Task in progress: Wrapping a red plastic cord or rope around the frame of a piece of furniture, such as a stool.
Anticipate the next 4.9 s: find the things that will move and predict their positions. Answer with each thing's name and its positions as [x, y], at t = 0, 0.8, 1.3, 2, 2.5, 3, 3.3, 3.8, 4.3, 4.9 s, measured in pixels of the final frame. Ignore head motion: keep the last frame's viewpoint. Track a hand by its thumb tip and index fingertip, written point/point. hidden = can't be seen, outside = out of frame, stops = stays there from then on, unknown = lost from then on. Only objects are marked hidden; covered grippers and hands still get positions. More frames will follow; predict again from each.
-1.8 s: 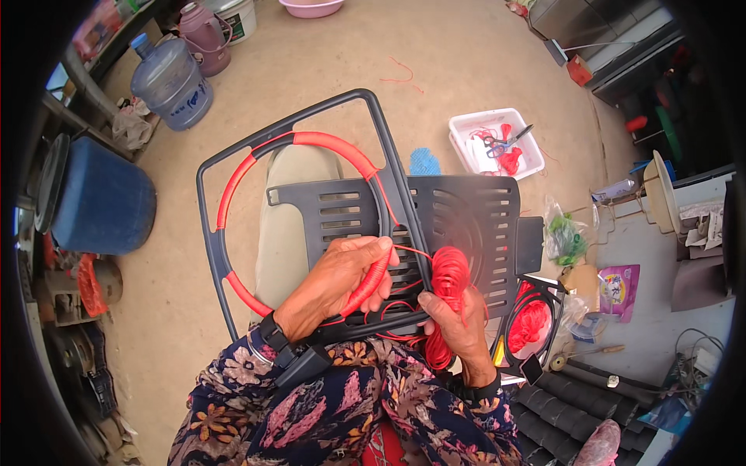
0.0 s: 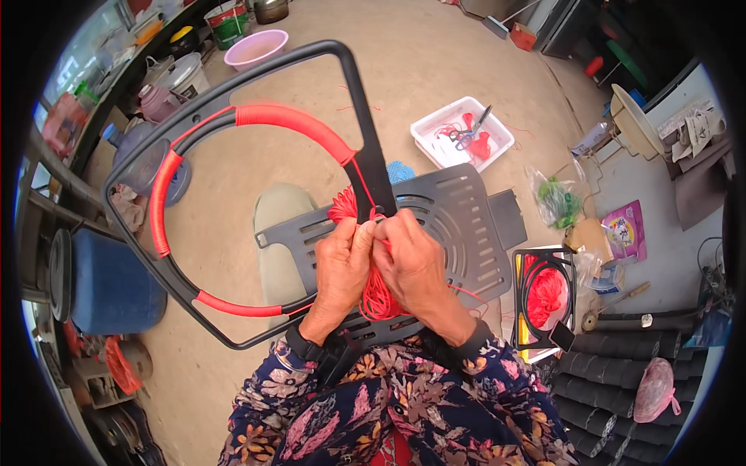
black stool frame with red-wrapped ring: [251, 198] [298, 211] [308, 229] [300, 234] [308, 230] [308, 232] [310, 234] [305, 233] [294, 214] [292, 215]
bundle of red plastic cord: [367, 259] [383, 288] [371, 251] [471, 188] [591, 282] [630, 264] [655, 275] [434, 298] [412, 291] [391, 273]
left hand: [368, 223]/[358, 244] [376, 251]/[375, 274] [383, 259]/[384, 280] [363, 244]/[369, 263] [362, 231]/[380, 241] [361, 233]/[381, 247] [365, 238]/[383, 254] [365, 240]/[378, 254] [384, 234]/[380, 248] [388, 240]/[382, 240]
right hand: [381, 249]/[379, 230] [373, 243]/[379, 248] [403, 166]/[402, 169] [512, 142]/[466, 133] [614, 250]/[600, 243] [673, 248]/[669, 231] [683, 267]/[681, 257] [443, 315]/[439, 272] [410, 291]/[424, 283] [399, 261]/[400, 248]

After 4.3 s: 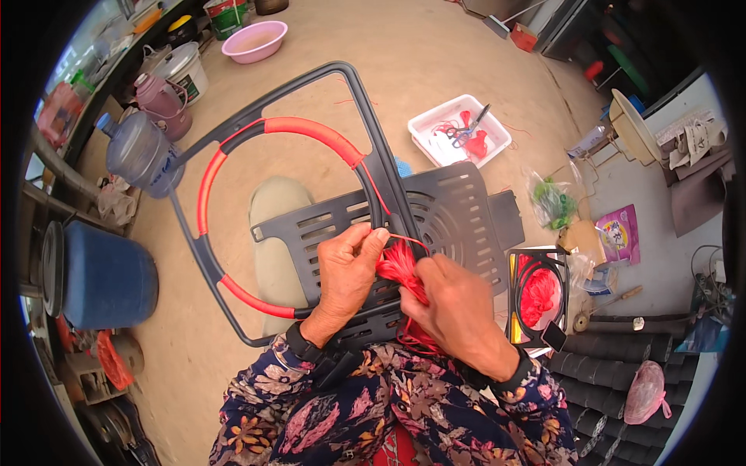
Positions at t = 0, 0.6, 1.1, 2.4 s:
black stool frame with red-wrapped ring: [291, 207] [288, 209] [295, 218] [317, 240]
bundle of red plastic cord: [410, 289] [389, 270] [400, 286] [378, 257]
left hand: [383, 231]/[379, 245] [386, 236]/[380, 236] [380, 246]/[381, 241] [387, 259]/[390, 270]
right hand: [408, 289]/[423, 281] [397, 258]/[399, 245] [406, 227]/[412, 240] [361, 232]/[362, 211]

